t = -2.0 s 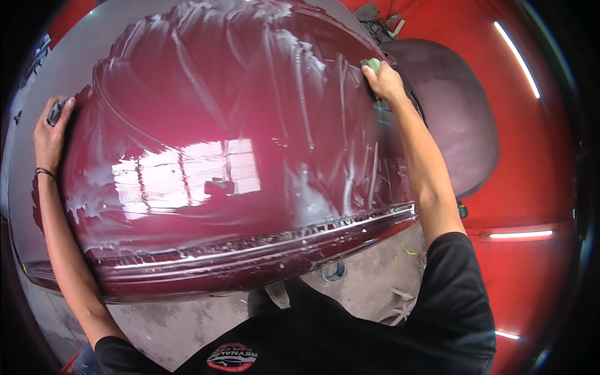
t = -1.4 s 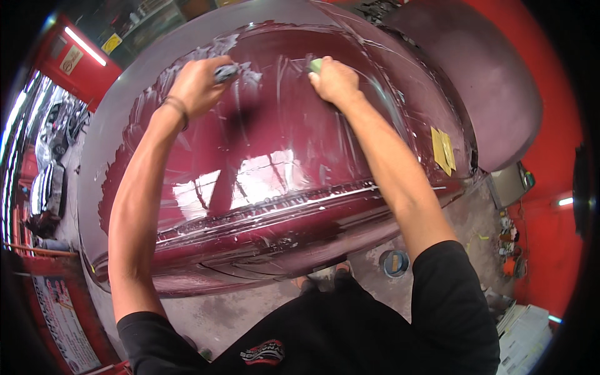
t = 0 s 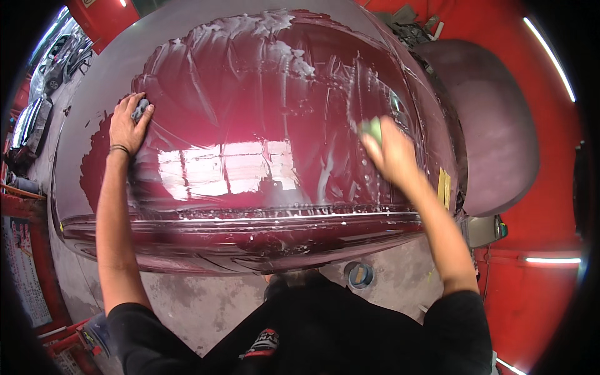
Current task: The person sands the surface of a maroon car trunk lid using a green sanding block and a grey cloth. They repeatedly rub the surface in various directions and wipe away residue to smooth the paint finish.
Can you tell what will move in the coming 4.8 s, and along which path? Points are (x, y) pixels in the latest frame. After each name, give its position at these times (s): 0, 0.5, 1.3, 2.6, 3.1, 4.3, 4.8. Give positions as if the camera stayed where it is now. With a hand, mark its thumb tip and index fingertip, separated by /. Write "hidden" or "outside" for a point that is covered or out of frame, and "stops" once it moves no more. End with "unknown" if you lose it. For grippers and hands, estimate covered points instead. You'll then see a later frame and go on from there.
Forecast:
green sanding block with dark sandpaper: (372, 128) (361, 43) (328, 31) (342, 22) (360, 39) (402, 118) (406, 119)
grey cloth: (140, 111) (149, 103) (144, 109) (146, 106) (138, 112) (134, 113) (168, 106)
left hand: (150, 107)/(142, 94) (160, 101)/(151, 89) (154, 106)/(145, 95) (157, 102)/(149, 90) (150, 106)/(141, 96) (143, 108)/(138, 99) (177, 104)/(173, 86)
right hand: (365, 139)/(377, 128) (354, 49)/(369, 46) (324, 38)/(337, 33) (336, 27)/(351, 23) (353, 44)/(367, 39) (397, 123)/(405, 116) (401, 124)/(409, 119)

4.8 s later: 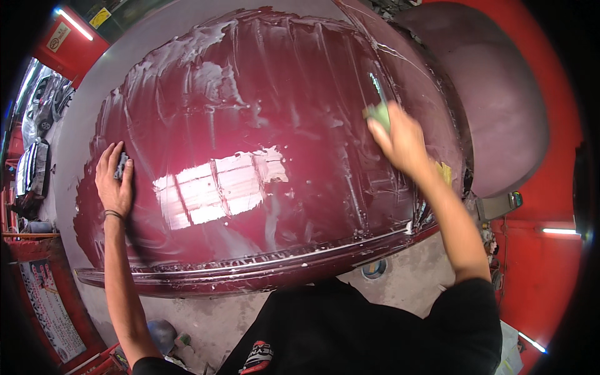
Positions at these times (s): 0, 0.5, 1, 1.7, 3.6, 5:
green sanding block with dark sandpaper: (379, 115) (382, 42) (399, 80) (378, 52) (329, 118) (323, 106)
left hand: (128, 161)/(120, 143) (134, 152)/(128, 133) (130, 157)/(123, 139) (132, 157)/(124, 141) (138, 243)/(137, 236) outside
right hand: (373, 124)/(383, 114) (374, 47)/(389, 45) (391, 84)/(403, 82) (373, 58)/(387, 55) (307, 129)/(326, 104) (312, 116)/(333, 102)

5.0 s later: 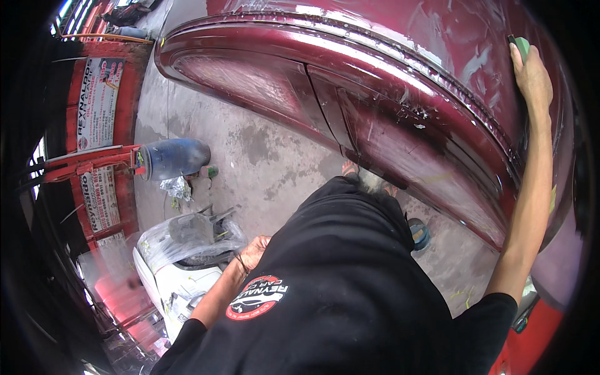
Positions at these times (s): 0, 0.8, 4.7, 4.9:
green sanding block with dark sandpaper: (520, 47) (522, 51) (515, 13) (497, 57)
left hand: (278, 255)/(285, 250) (290, 228)/(294, 229) outside outside
right hand: (512, 44)/(526, 53) (514, 48)/(529, 57) (507, 17)/(520, 23) (490, 54)/(504, 52)

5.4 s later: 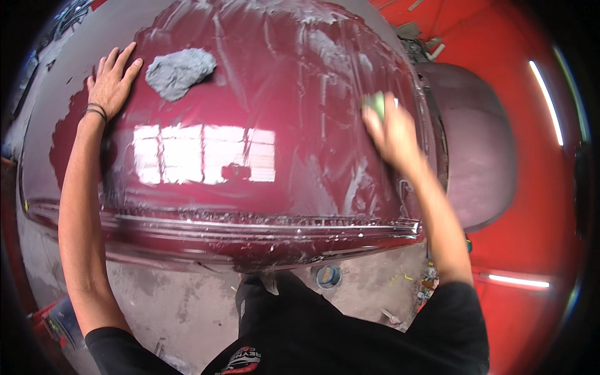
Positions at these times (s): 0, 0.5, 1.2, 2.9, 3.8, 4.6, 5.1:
green sanding block with dark sandpaper: (375, 104) (418, 67) (421, 86) (361, 85) (367, 184) (342, 243) (385, 228)
left hand: (138, 65)/(131, 45) (138, 64)/(140, 41) (128, 64)/(129, 44) (161, 42)/(152, 28) (111, 76)/(119, 64) (327, 200)/(356, 217) (375, 221)/(393, 202)
right hand: (368, 114)/(381, 106) (408, 71)/(420, 75) (416, 91)/(426, 95) (344, 92)/(346, 78) (361, 193)/(365, 183) (352, 263)/(356, 248) (379, 239)/(405, 213)

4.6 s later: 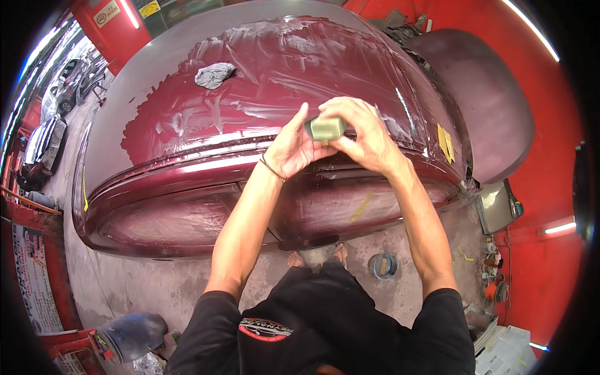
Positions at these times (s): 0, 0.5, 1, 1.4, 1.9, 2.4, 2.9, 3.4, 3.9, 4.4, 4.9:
green sanding block with dark sandpaper: (326, 128) (360, 118) (364, 115) (360, 110) (357, 106) (324, 124) (324, 111) (365, 115) (394, 127) (413, 132) (415, 131)
left hand: (305, 104)/(336, 118) (341, 106)/(355, 98) (344, 105)/(359, 100) (345, 102)/(358, 95) (351, 103)/(351, 89) (308, 98)/(335, 100) (319, 117)/(326, 98) (362, 122)/(370, 108) (395, 134)/(397, 118) (411, 138)/(414, 125) (414, 138)/(415, 125)
right hand: (337, 138)/(326, 116) (361, 130)/(375, 109) (365, 121)/(380, 103) (361, 118)/(371, 101) (355, 116)/(366, 97) (344, 119)/(314, 116) (429, 149)/(427, 149) (442, 149)/(446, 148) (440, 152)/(442, 152) (437, 154)/(445, 151) (437, 149)/(441, 147)

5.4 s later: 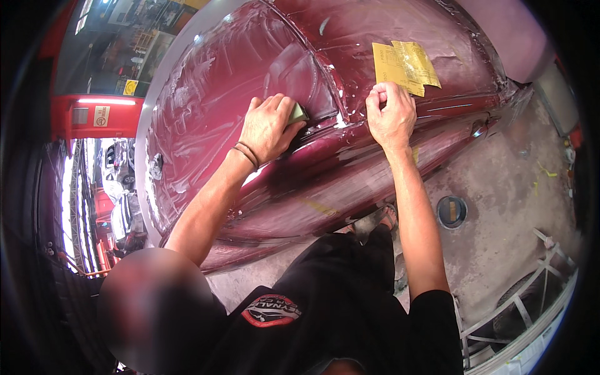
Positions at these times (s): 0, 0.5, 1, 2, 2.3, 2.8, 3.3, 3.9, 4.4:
green sanding block with dark sandpaper: (295, 114) (231, 153) (324, 99) (200, 107) (199, 70) (205, 44) (236, 58) (256, 52) (298, 29)
left hand: (302, 122)/(293, 107) (237, 159)/(230, 145) (317, 116)/(313, 102) (208, 112)/(198, 110) (206, 74)/(196, 75) (211, 46)/(201, 49) (243, 65)/(232, 61) (258, 58)/(247, 48) (296, 34)/(283, 33)
right hand: (374, 93)/(378, 91) (382, 91)/(385, 92) (400, 86)/(405, 85) (397, 102)/(399, 101) (385, 113)/(388, 112) (377, 124)/(385, 120) (378, 122)/(385, 118) (373, 118)/(380, 114) (369, 115)/(377, 111)

